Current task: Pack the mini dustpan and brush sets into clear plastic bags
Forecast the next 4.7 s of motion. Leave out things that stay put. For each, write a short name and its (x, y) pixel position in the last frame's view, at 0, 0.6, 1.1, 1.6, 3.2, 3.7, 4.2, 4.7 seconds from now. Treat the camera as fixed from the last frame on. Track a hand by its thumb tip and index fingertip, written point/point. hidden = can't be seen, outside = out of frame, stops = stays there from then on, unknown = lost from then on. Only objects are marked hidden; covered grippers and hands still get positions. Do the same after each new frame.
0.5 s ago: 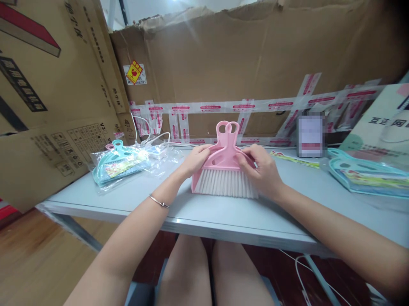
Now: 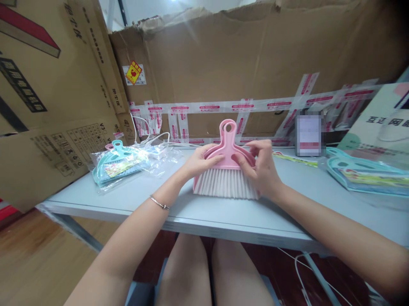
pink mini dustpan: (226, 166) (226, 179) (225, 181) (225, 181) (218, 174) (218, 167) (215, 164) (222, 161)
pink brush with white bristles: (226, 168) (223, 175) (222, 177) (222, 176) (216, 171) (217, 164) (213, 158) (218, 153)
printed label card with white back: (295, 159) (295, 159) (295, 159) (295, 159) hidden (251, 204) (225, 171) (225, 167)
left hand: (226, 157)/(227, 149) (222, 152)/(217, 161) (221, 155)/(216, 163) (221, 158)/(216, 165) (211, 155)/(209, 158) (207, 152)/(207, 153) (208, 147)/(207, 149) (208, 142)/(208, 144)
right hand: (237, 156)/(242, 147) (226, 159)/(222, 160) (224, 162)/(222, 163) (224, 163)/(222, 166) unknown

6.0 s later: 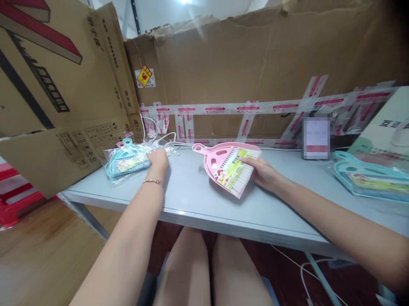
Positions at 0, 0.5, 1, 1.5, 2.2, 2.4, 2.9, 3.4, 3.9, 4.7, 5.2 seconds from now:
pink mini dustpan: (229, 167) (227, 167) (226, 174) (227, 160) (233, 153) (234, 153) (234, 154) (224, 154) (226, 155) (225, 173) (225, 173)
pink brush with white bristles: (224, 161) (222, 161) (219, 168) (224, 150) (229, 147) (230, 147) (231, 150) (224, 152) (225, 153) (223, 169) (224, 170)
printed label card with white back: (234, 169) (232, 170) (229, 176) (229, 171) (234, 160) (235, 160) (231, 157) (224, 155) (226, 157) (225, 180) (226, 180)
clear plastic bag: (166, 154) (180, 151) (196, 150) (216, 150) (230, 148) (231, 149) (233, 153) (224, 155) (226, 156) (226, 176) (227, 177)
left hand: (165, 157)/(165, 154) (188, 151)/(190, 153) (206, 155)/(209, 158) (224, 159)/(225, 162) (193, 138)/(193, 139) (212, 150)/(218, 155) (222, 163)/(225, 162) (209, 157)/(209, 157) (216, 153)/(213, 147) (213, 184)/(206, 186) (223, 187)/(210, 182)
right hand: (237, 160)/(235, 156) (237, 160)/(234, 156) (232, 165)/(229, 162) (234, 160)/(231, 157) (242, 155)/(242, 151) (244, 154)/(244, 150) (242, 156)/(237, 156) (235, 172)/(237, 156) (243, 160)/(240, 162) (238, 187)/(244, 192) (237, 186)/(238, 184)

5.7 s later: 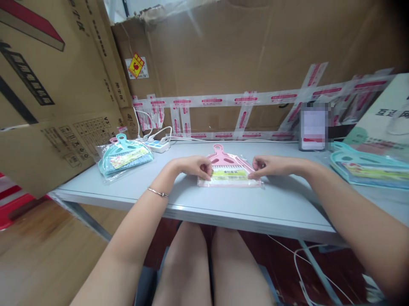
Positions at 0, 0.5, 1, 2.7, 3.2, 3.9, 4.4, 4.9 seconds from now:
pink mini dustpan: (227, 167) (224, 159) (220, 158) (233, 147) (266, 119) (222, 146) (214, 139) (199, 136)
pink brush with white bristles: (225, 164) (222, 157) (219, 155) (231, 143) (264, 119) (224, 145) (222, 145) (234, 130)
printed label card with white back: (229, 174) (226, 165) (219, 164) (230, 152) (253, 133) (289, 151) stops
clear plastic bag: (228, 171) (225, 161) (219, 159) (168, 125) (160, 142) stops
left hand: (210, 181)/(209, 176) (209, 172)/(212, 153) (207, 154)/(199, 150) (162, 128)/(160, 128) (199, 141)/(192, 135) (206, 135)/(209, 123) (210, 135)/(211, 124) (201, 138)/(196, 136)
right hand: (247, 178)/(257, 171) (240, 165)/(248, 164) (234, 165)/(235, 162) (246, 150)/(244, 148) (272, 133)/(273, 128) (238, 151)/(236, 150) (213, 144)/(212, 136) (237, 145)/(236, 146)

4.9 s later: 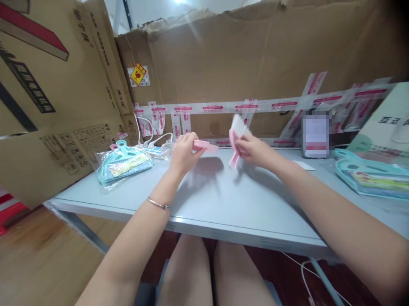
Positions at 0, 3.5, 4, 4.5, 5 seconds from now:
pink mini dustpan: (202, 146) (201, 165) stops
pink brush with white bristles: (236, 138) (235, 170) stops
teal mini dustpan: (372, 177) (317, 119) (249, 143) (229, 158) (225, 154)
teal brush with blue bristles: (371, 173) (314, 122) (250, 141) (233, 154) (228, 154)
clear plastic bag: (376, 179) hidden (168, 150) stops
right hand: (241, 153)/(239, 154) (327, 140)/(335, 134) (267, 146)/(270, 139) (231, 152)/(231, 142) (221, 152)/(220, 147)

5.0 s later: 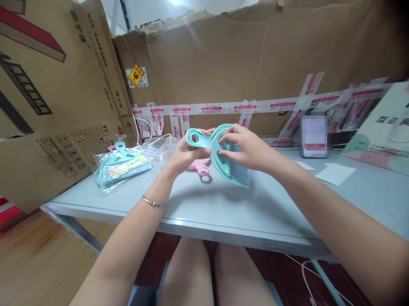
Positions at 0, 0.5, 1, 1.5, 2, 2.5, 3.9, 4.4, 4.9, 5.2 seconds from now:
teal mini dustpan: (224, 156) (204, 147) (201, 157) (202, 155) (202, 144) (235, 160) (218, 171) (217, 169) (217, 167) (219, 164)
teal brush with blue bristles: (227, 155) (226, 148) (225, 162) (226, 160) (228, 158) hidden hidden hidden (258, 135) (266, 144)
left hand: (215, 151)/(211, 138) (205, 150)/(197, 150) (211, 173)/(202, 164) (207, 170)/(200, 165) (189, 150)/(190, 148) (205, 157)/(206, 156) (209, 153)/(215, 147) (206, 153)/(211, 148) (207, 151)/(217, 140) (213, 151)/(225, 135)
right hand: (220, 153)/(219, 148) (236, 155)/(226, 153) (239, 165)/(224, 163) (237, 158)/(227, 157) (241, 151)/(233, 151) (254, 133)/(250, 141) (234, 171)/(232, 165) (236, 171)/(232, 168) (265, 126)/(274, 114) (278, 109)/(278, 117)

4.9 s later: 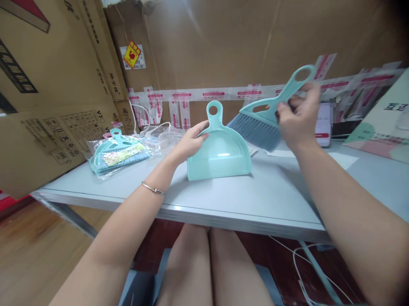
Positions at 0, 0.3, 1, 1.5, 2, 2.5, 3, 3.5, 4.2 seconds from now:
teal mini dustpan: (219, 152) (222, 149) (226, 148) (228, 149) (227, 152) (226, 160) (223, 162) (214, 170) (224, 160)
teal brush with blue bristles: (264, 117) (275, 123) (224, 151) (226, 152) (226, 153) (224, 157) (220, 158) (210, 164) (221, 156)
left hand: (209, 135)/(219, 123) (215, 135)/(229, 118) (224, 129)/(237, 119) (232, 131)/(241, 121) (228, 130)/(230, 128) (225, 126)/(221, 134) (219, 129)/(219, 135) (212, 127)/(208, 132) (222, 148)/(219, 145)
right hand: (272, 107)/(284, 94) (291, 83)/(290, 93) (227, 124)/(231, 123) (232, 128)/(236, 102) (228, 126)/(231, 124) (225, 129)/(230, 143) (221, 135)/(222, 138) (211, 144)/(214, 149) (250, 149)/(257, 149)

